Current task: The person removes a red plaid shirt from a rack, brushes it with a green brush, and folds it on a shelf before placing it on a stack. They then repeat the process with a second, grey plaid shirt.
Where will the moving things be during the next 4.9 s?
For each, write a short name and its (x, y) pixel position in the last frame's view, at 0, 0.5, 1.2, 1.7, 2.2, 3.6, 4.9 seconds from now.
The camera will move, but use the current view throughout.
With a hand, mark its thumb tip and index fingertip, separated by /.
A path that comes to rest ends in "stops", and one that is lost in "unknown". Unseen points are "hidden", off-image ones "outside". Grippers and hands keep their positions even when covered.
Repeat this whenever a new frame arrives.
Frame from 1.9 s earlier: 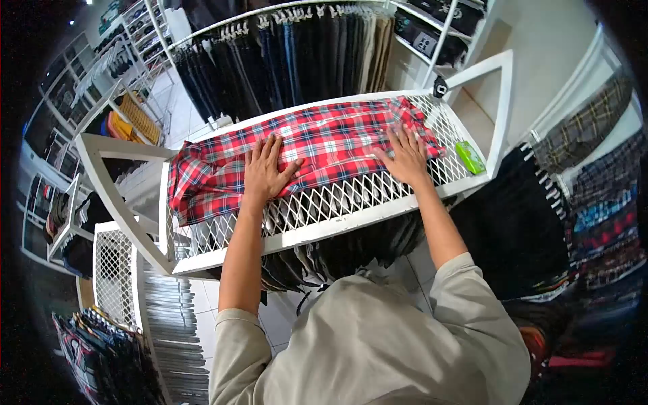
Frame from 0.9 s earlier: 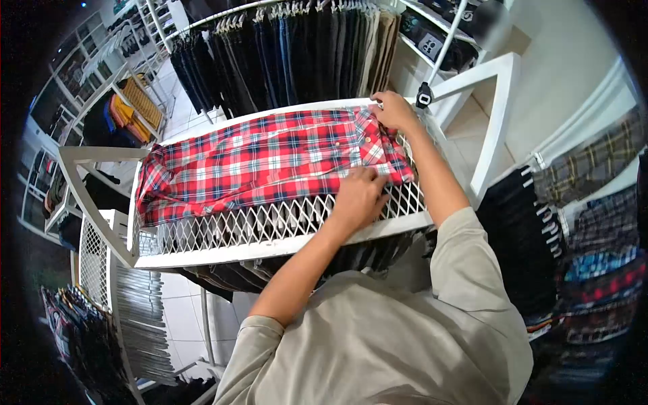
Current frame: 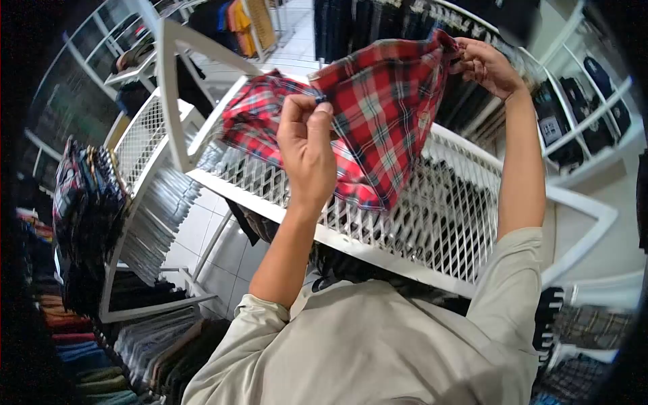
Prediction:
red plaid shirt: (354, 127) (277, 111) (288, 127) (276, 114) (292, 46) (323, 214) (177, 244)
left hand: (323, 103)/(321, 110) (200, 106)/(202, 112) (228, 133)/(219, 117) (219, 124)/(216, 124) (202, 39)/(193, 28) (275, 263)/(284, 246) (144, 302)/(141, 273)
right hand: (462, 47)/(447, 42) (279, 34)/(289, 31) (279, 79)/(294, 77) (276, 52)/(282, 48) outside (404, 271)/(371, 261) (215, 197)/(213, 176)

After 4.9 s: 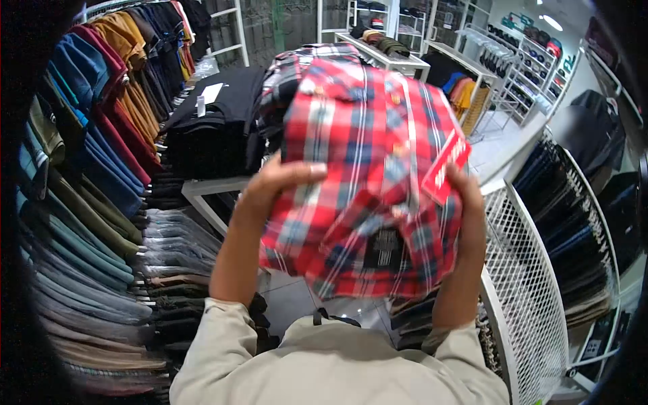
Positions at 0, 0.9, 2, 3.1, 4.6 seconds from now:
red plaid shirt: (367, 177) (303, 64) (313, 91) (298, 64) (287, 56)
left hand: (322, 170)/(326, 159) (266, 62)/(274, 66) (305, 53)/(299, 47) (274, 79)/(270, 70) (389, 236)/(403, 228)
right hand: (454, 167)/(439, 161) (344, 50)/(342, 55) (314, 51)/(321, 47) (340, 77)/(349, 72) (436, 305)/(457, 301)

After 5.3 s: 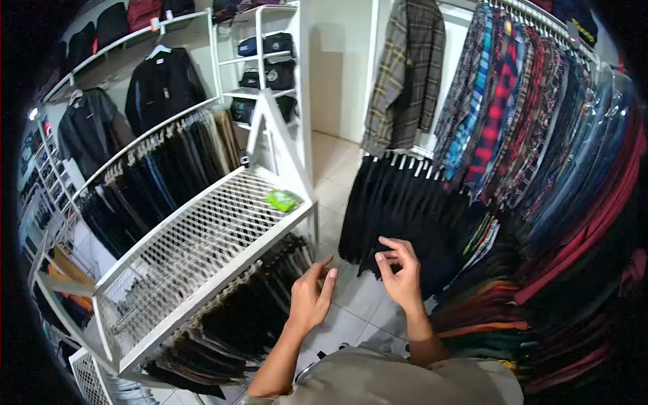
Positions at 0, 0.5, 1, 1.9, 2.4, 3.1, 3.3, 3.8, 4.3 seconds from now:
grey plaid shirt with hanger: (405, 76) (405, 76) (405, 76) (429, 79) (444, 77) (462, 130) (473, 161) (481, 208) (486, 181)
left hand: (333, 272)/(328, 260) (422, 130)/(416, 124) (418, 23)/(411, 17) (423, 9)/(429, 6) (419, 16)/(422, 11) (425, 75)/(427, 65) (427, 92)/(420, 68) (438, 125)/(418, 121) (446, 129)/(431, 100)
right hand: (380, 255)/(382, 241) (441, 151)/(442, 138) (437, 45)/(438, 37) outside/(430, 3) outside (489, 63)/(488, 59) (519, 94)/(513, 86) (551, 140)/(534, 124) (571, 103)/(570, 90)

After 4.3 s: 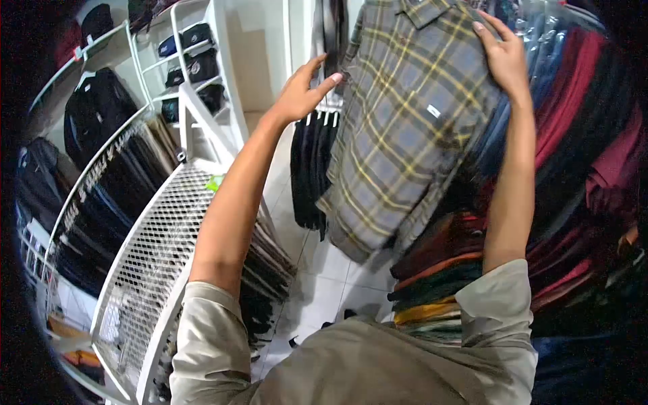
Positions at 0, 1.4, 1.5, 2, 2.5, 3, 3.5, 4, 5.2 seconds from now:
grey plaid shirt with hanger: (410, 122) (287, 254) (273, 272) (220, 282) (220, 322) outside outside outside outside
green brush: (214, 183) (214, 183) (214, 183) (214, 183) (195, 201) outside outside outside outside
left hand: (337, 78)/(323, 54) (212, 255)/(208, 237) (204, 282)/(198, 263) (178, 285)/(176, 290) (196, 366)/(203, 364) outside outside outside outside
right hand: (476, 24)/(476, 13) (321, 183)/(325, 160) (289, 214)/(292, 190) (209, 221)/(205, 208) (196, 206)/(188, 189) outside outside outside outside

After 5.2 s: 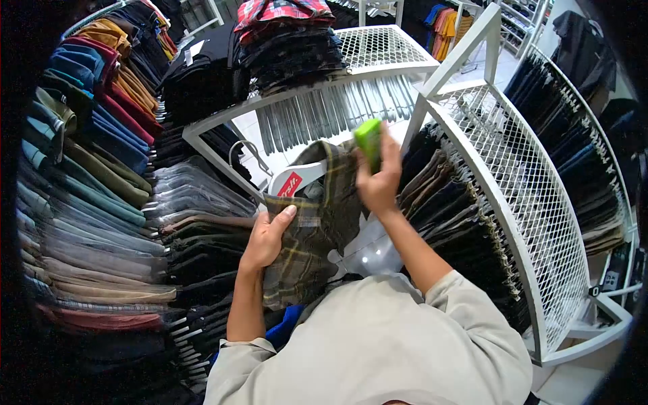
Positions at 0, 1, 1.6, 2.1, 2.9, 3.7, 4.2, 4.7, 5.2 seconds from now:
grey plaid shirt with hanger: (316, 221) (321, 209) (327, 221) (334, 197) (337, 152) (348, 149) (338, 157) (332, 160) (325, 163)
green brush: (369, 143) (384, 151) (366, 160) (361, 111) (310, 259) (320, 151) (309, 181) (281, 229) (298, 252)
left hand: (286, 207)/(295, 206) (286, 207)/(296, 204) (313, 219)/(311, 226) (333, 156)/(322, 156) (306, 101)/(318, 105) (314, 100)/(322, 104) (298, 96)/(306, 101) (293, 101)/(300, 95) (287, 99)/(302, 106)
right hand: (358, 152)/(384, 123) (377, 155)/(399, 129) (365, 169)/(369, 138) (351, 123)/(369, 94) (324, 258)/(303, 241) (316, 171)/(325, 131) (306, 197)/(314, 166) (295, 238)/(283, 212) (312, 251)/(294, 231)

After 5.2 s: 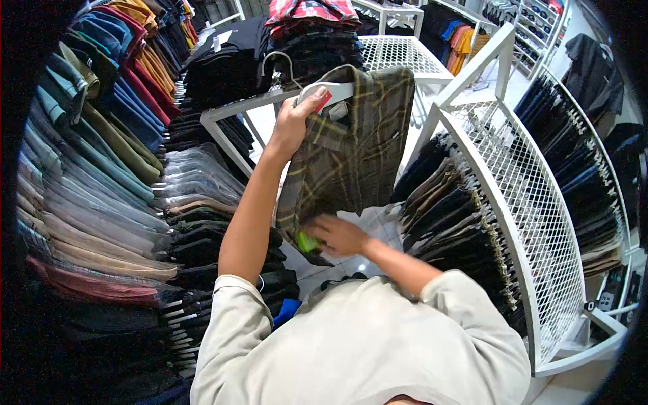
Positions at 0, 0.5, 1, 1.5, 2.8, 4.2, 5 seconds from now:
grey plaid shirt with hanger: (346, 152) (345, 154) (344, 156) (334, 180) (342, 196) (347, 208) (351, 209)
green brush: (307, 241) (300, 251) (301, 245) (382, 165) (387, 152) (390, 193) (366, 161)
left hand: (319, 89)/(329, 98) (319, 94)/(327, 101) (318, 98)/(323, 105) (320, 125)/(319, 140) (339, 156)/(333, 160) (368, 155)/(347, 136) (337, 191)/(342, 170)
right hand: (320, 242)/(305, 220) (313, 256)/(294, 238) (314, 252)/(299, 228) (369, 172)/(397, 148) (379, 160)/(402, 133) (366, 212)/(381, 177) (366, 175)/(370, 140)

